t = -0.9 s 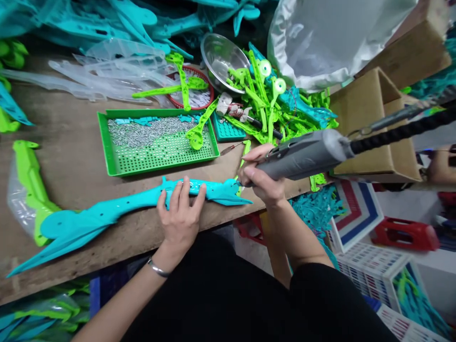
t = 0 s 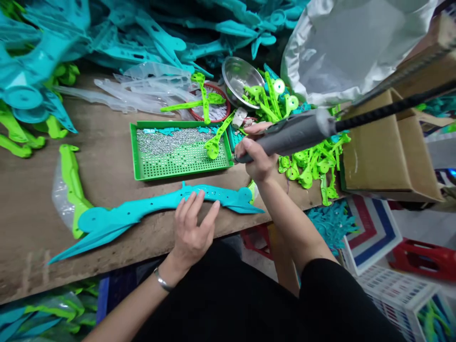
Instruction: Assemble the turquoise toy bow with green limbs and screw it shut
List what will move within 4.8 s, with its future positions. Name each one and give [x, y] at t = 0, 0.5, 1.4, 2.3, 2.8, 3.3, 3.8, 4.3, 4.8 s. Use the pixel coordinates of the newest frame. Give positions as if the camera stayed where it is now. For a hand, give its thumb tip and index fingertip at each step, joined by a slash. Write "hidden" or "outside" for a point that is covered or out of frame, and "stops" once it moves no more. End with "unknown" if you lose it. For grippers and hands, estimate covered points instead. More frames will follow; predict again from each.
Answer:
grey electric screwdriver: [291, 136] [263, 124] [252, 170] [273, 180] [257, 175] [237, 167] [215, 133] [228, 140] [204, 176]
left hand: [209, 216]/[220, 201] [202, 218]/[185, 193] [194, 222]/[190, 199] [206, 197]/[206, 197] [192, 219]/[186, 200] [191, 219]/[188, 206] [187, 220]/[186, 202] stops
right hand: [246, 140]/[249, 132] [231, 129]/[231, 128] [207, 180]/[210, 170] [216, 192]/[215, 174] [211, 184]/[212, 172] [195, 192]/[199, 183] [175, 143]/[182, 137] [175, 157]/[182, 145] [152, 201]/[171, 191]

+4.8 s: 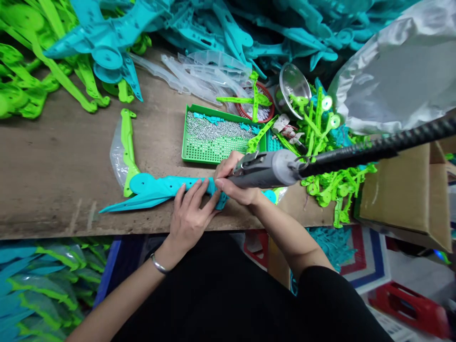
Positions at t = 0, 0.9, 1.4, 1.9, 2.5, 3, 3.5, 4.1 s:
turquoise toy bow with green limbs: [216, 190] [219, 189] [219, 189] [219, 189] [219, 188] [226, 188] [224, 191] [227, 187]
grey electric screwdriver: [264, 170] [270, 130] [312, 193] [278, 195] [276, 132] [281, 129] [249, 163] [266, 122]
left hand: [215, 206]/[220, 191] [216, 206]/[220, 191] [219, 206]/[220, 191] [219, 207]/[220, 191] [218, 208]/[223, 194] [225, 208]/[231, 196] [223, 206]/[230, 201] [224, 208]/[232, 196]
right hand: [214, 181]/[223, 177] [231, 133]/[234, 128] [249, 198]/[250, 182] [226, 203]/[231, 204] [236, 130]/[237, 123] [238, 129]/[238, 126] [192, 175]/[194, 174] [224, 121]/[227, 116]

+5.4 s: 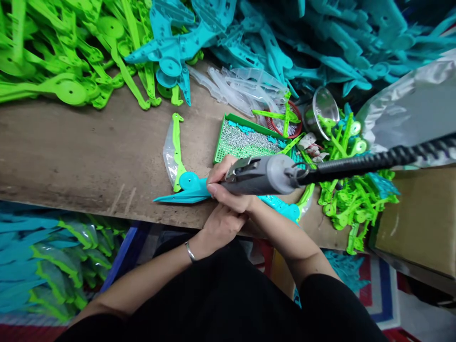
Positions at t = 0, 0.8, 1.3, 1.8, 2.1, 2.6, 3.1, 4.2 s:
turquoise toy bow with green limbs: [241, 199] [248, 193] [250, 193] [238, 190] [238, 189] [252, 194] [252, 196] [263, 196]
grey electric screwdriver: hidden [284, 125] [307, 125] [233, 157] [201, 148] [348, 164] [360, 169] [362, 168]
left hand: [241, 214]/[246, 212] [244, 212]/[254, 202] [244, 213]/[254, 202] [240, 213]/[247, 212] [243, 216]/[248, 212] [245, 215]/[257, 202] [198, 202]/[216, 186] [205, 202]/[212, 196]

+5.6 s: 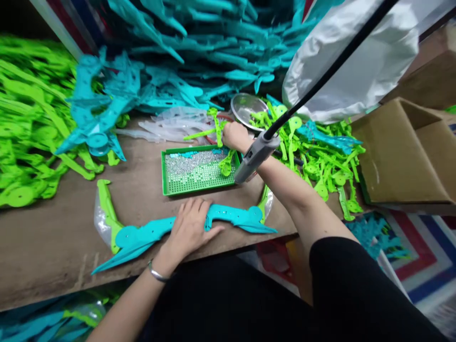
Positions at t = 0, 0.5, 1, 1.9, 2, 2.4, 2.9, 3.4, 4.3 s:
turquoise toy bow with green limbs: [203, 217] [205, 216] [203, 219] [202, 220] [202, 220] [202, 221] [202, 219] [196, 229] [193, 223]
left hand: [222, 225]/[213, 203] [218, 220]/[215, 195] [219, 221]/[213, 195] [215, 240]/[204, 202] [216, 240]/[204, 202] [216, 242]/[204, 203] [229, 257]/[221, 228] [259, 235]/[262, 237] [172, 250]/[171, 243]

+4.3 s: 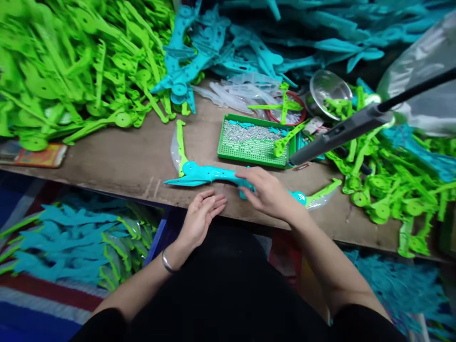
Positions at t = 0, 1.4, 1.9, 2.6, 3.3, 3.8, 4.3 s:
turquoise toy bow with green limbs: [242, 181] [242, 179] [237, 178] [245, 183] [234, 185] [226, 187] [219, 214]
left hand: [217, 196]/[214, 193] [184, 173]/[191, 171] [229, 191]/[233, 194] [255, 194]/[265, 172] unknown
right hand: [245, 188]/[233, 176] [246, 178]/[236, 176] [281, 199]/[280, 190] [275, 199]/[276, 185] [431, 169]/[424, 162] [343, 150]/[339, 141] [340, 143]/[341, 141]

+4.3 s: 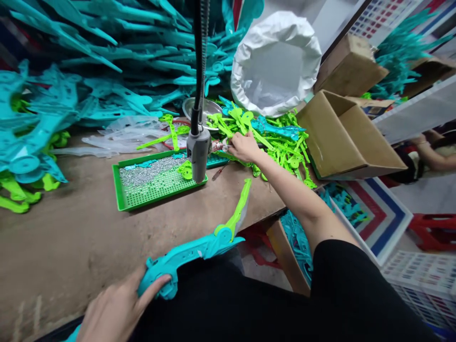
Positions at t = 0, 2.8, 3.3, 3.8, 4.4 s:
turquoise toy bow with green limbs: [157, 276] [198, 284] [198, 294] stops
small cloth-wrapped hammer: [229, 145] hidden [183, 238] [126, 274] [102, 246]
left hand: [157, 276]/[150, 268] [210, 314]/[186, 287] [214, 292]/[192, 291] [216, 289]/[196, 285] [215, 295]/[193, 288]

